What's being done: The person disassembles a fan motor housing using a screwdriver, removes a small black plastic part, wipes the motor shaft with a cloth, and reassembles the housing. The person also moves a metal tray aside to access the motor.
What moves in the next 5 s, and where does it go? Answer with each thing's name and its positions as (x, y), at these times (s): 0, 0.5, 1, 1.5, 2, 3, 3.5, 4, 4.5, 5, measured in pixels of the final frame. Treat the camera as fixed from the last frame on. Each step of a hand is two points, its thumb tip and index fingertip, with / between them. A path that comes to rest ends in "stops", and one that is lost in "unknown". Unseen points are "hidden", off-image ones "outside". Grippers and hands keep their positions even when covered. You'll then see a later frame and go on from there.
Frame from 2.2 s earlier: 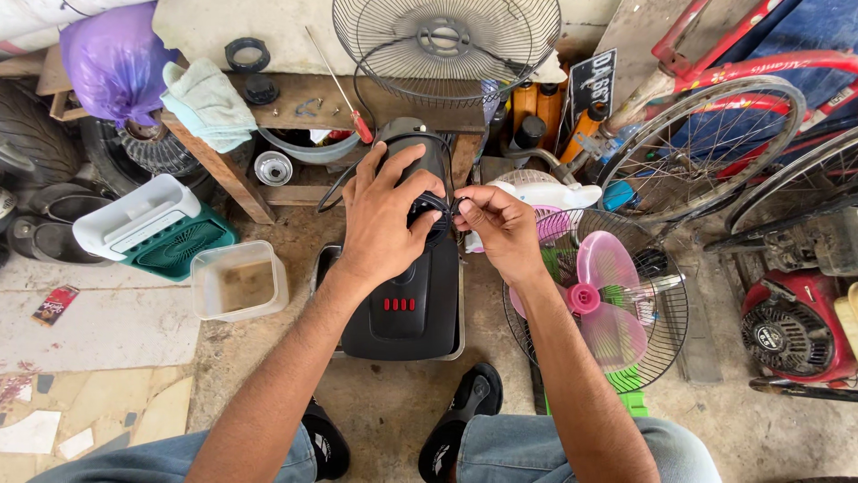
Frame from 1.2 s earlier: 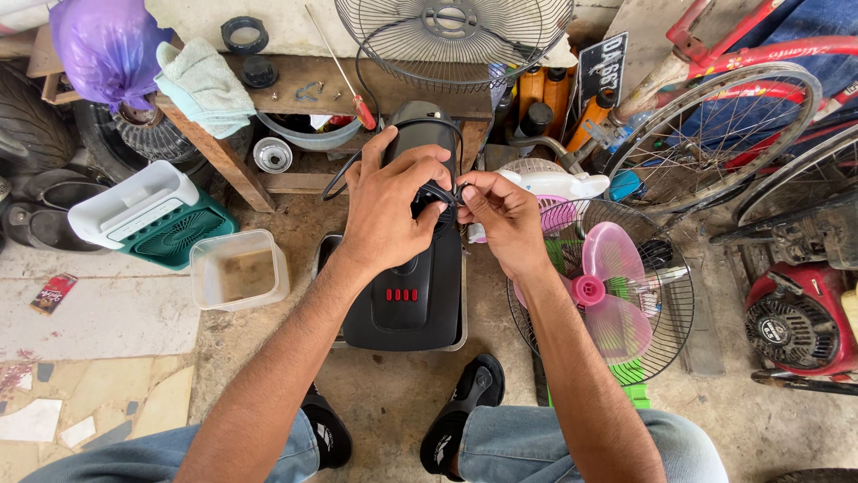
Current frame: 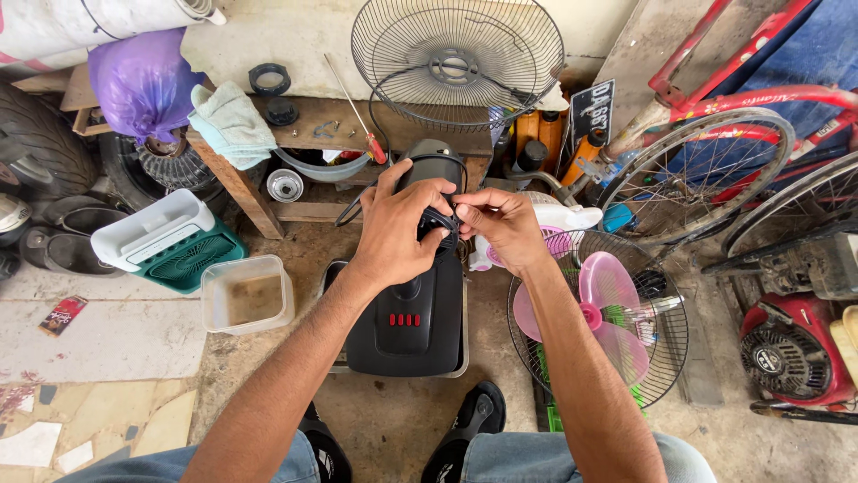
small black plastic part: (456, 216) (454, 223) (453, 227) (451, 227) (461, 231) (461, 236) stops
right hand: (464, 211)/(458, 203) (460, 212)/(456, 209) (459, 216)/(456, 212) (456, 223)/(451, 213) (469, 234)/(461, 222) (466, 236)/(463, 226) (467, 235)/(458, 224) (447, 246)/(461, 236) (449, 248)/(462, 239) (469, 236)/(462, 234)

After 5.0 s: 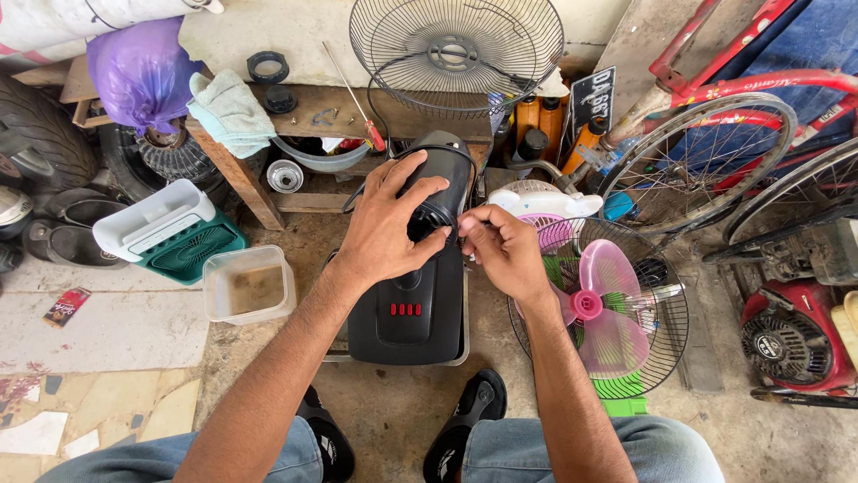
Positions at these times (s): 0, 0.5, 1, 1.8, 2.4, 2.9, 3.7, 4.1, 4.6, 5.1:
left hand: (441, 233)/(443, 183) (439, 228)/(441, 187) (437, 231)/(437, 194) (431, 234)/(434, 203) (431, 240)/(435, 209) (433, 235)/(435, 208) (433, 232)/(439, 212) (431, 234)/(440, 212) (429, 235)/(448, 200) (431, 236)/(447, 205)
right hand: (469, 224)/(462, 222) (459, 231)/(465, 224) (457, 232)/(463, 226) (450, 230)/(458, 223) (453, 233)/(461, 226) (456, 239)/(460, 227) (456, 235)/(461, 226) (456, 242)/(466, 231) (451, 240)/(462, 232) (456, 247)/(459, 235)

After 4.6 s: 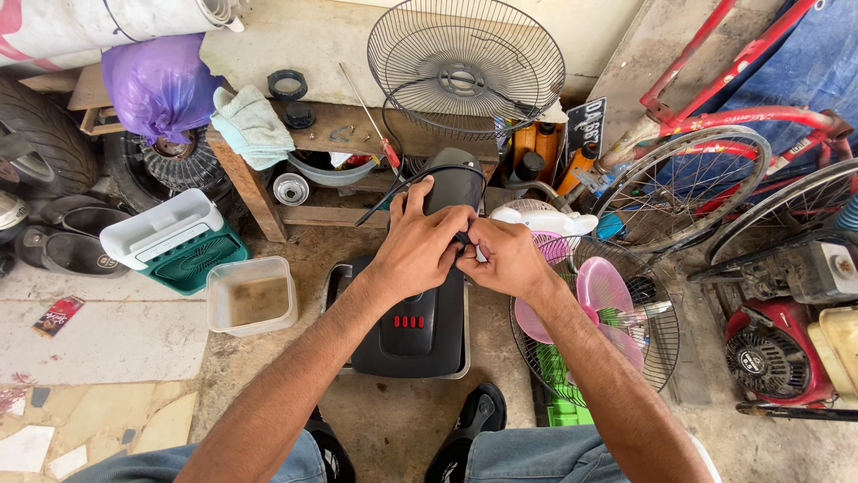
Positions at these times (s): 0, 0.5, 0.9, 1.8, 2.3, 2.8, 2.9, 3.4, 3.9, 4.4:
left hand: (450, 247)/(470, 215) (452, 249)/(470, 219) (454, 248)/(470, 218) (463, 247)/(456, 191) (460, 249)/(457, 198) (457, 252)/(456, 199) (457, 254)/(457, 199) (457, 252)/(454, 208) stops

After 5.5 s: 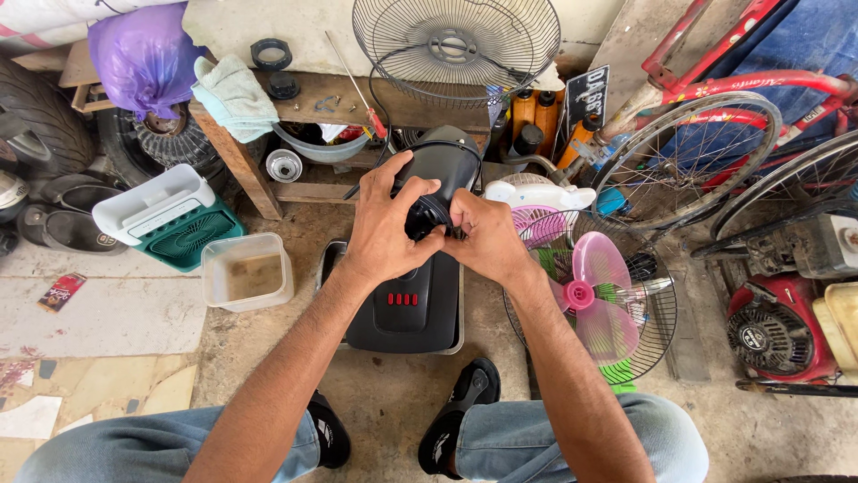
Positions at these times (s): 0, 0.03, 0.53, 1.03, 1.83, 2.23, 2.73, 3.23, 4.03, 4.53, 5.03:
small black plastic part: hidden hidden hidden (477, 222) (469, 218) (465, 221) (466, 217) (457, 220) (450, 220) (453, 220) (466, 219)
left hand: (435, 231)/(434, 184) (436, 232)/(435, 184) (452, 214)/(447, 175) (455, 214)/(446, 179) (440, 220)/(445, 174) (441, 219)/(445, 173) (441, 222)/(445, 175) (439, 222)/(445, 174) (435, 223)/(452, 184) (435, 225)/(453, 190) (442, 232)/(454, 195)
right hand: (440, 236)/(464, 224) (441, 237)/(465, 224) (494, 235)/(480, 235) (481, 227)/(476, 211) (469, 224)/(469, 215) (464, 226)/(469, 217) (464, 221)/(467, 211) (460, 224)/(465, 215) (455, 226)/(457, 218) (458, 229)/(464, 221) (472, 222)/(467, 209)

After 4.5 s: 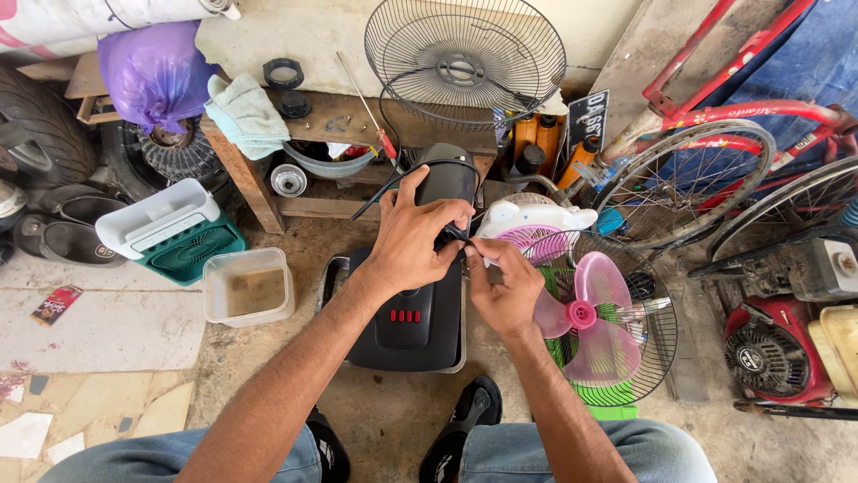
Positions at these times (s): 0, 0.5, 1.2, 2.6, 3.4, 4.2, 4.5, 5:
small black plastic part: (469, 243) (480, 240) (454, 180) (349, 97) stops
long red-handled screwdriver: (373, 117) (373, 117) (373, 117) (380, 119) (375, 66) (507, 220) (530, 244) (543, 225)
left hand: (450, 246)/(469, 212) (456, 253)/(470, 217) (388, 179)/(383, 170) (336, 119)/(332, 119) (334, 84)/(335, 99) (464, 175)/(452, 172) (441, 233)/(436, 187) (448, 233)/(449, 194)
right hand: (473, 250)/(479, 243) (485, 244)/(480, 230) (465, 182)/(464, 174) (387, 140)/(392, 125) (391, 74)/(397, 86) (512, 227)/(495, 207) (523, 240)/(510, 222) (495, 225)/(488, 213)

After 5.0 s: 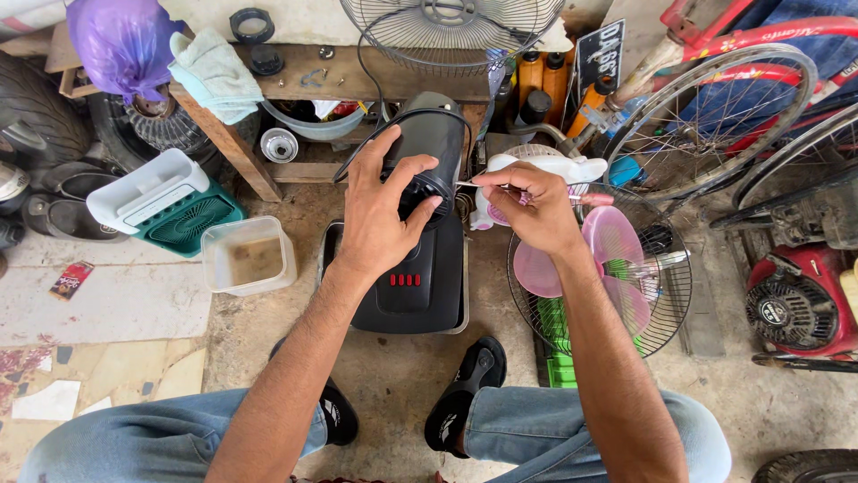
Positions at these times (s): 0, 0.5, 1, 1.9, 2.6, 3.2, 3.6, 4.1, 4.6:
black table fan body with motor housing: (417, 219) (416, 215) (412, 218) (409, 229) (406, 236) (402, 232) stops
long red-handled screwdriver: (539, 192) (531, 158) (525, 151) (521, 113) (568, 161) (503, 265) (474, 265) (479, 227) hidden
left hand: (433, 204)/(430, 162) (438, 206)/(419, 142) (437, 211)/(426, 146) (431, 220)/(427, 157) (431, 216)/(419, 152) (376, 199)/(356, 175) (372, 222)/(342, 195) (423, 220)/(393, 150) (428, 223)/(400, 157)
right hand: (486, 194)/(478, 181) (472, 191)/(475, 179) (468, 192)/(472, 188) (465, 195)/(462, 188) (470, 199)/(466, 193) (498, 201)/(480, 204) (464, 214)/(465, 199) (445, 211)/(463, 207) (445, 207)/(464, 204)

